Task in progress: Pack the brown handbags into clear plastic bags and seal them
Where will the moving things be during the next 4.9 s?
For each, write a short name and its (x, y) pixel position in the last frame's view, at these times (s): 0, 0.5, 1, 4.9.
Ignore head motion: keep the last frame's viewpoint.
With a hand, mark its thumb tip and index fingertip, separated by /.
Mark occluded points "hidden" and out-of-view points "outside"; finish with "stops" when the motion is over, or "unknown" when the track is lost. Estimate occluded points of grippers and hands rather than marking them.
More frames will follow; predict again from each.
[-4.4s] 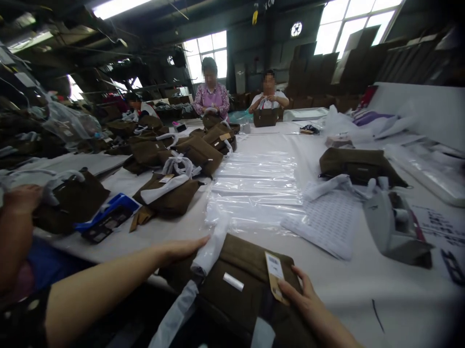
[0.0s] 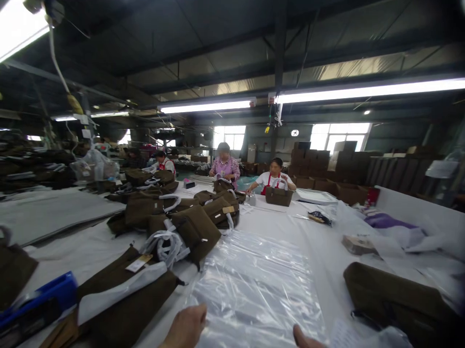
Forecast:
clear plastic bag: (254, 293) (261, 324) outside outside
left hand: (201, 318)/(202, 326) (182, 283)/(185, 270) outside unknown

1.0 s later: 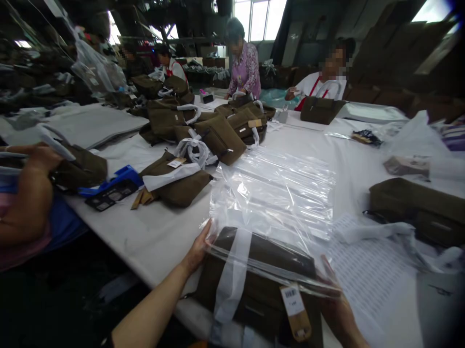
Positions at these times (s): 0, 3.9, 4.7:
clear plastic bag: (270, 232) (262, 274) (262, 274)
left hand: (211, 237)/(213, 218) (197, 316)/(218, 301) (371, 314)/(370, 306)

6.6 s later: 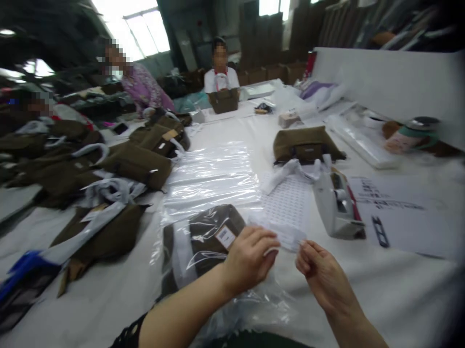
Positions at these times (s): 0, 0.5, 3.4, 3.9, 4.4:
brown handbag with wrapped handles and tag: (203, 248) (203, 248) (105, 239) (197, 232) (206, 234)
clear plastic bag: (214, 271) (214, 271) (110, 202) (204, 232) (219, 260)
small white sticker: (300, 243) (143, 246) hidden hidden hidden
left hand: (277, 253)/(283, 245) (161, 283)/(165, 269) outside (147, 290)/(164, 292) (142, 324)/(154, 323)
right hand: (300, 243)/(303, 251) (144, 243)/(158, 245) unknown

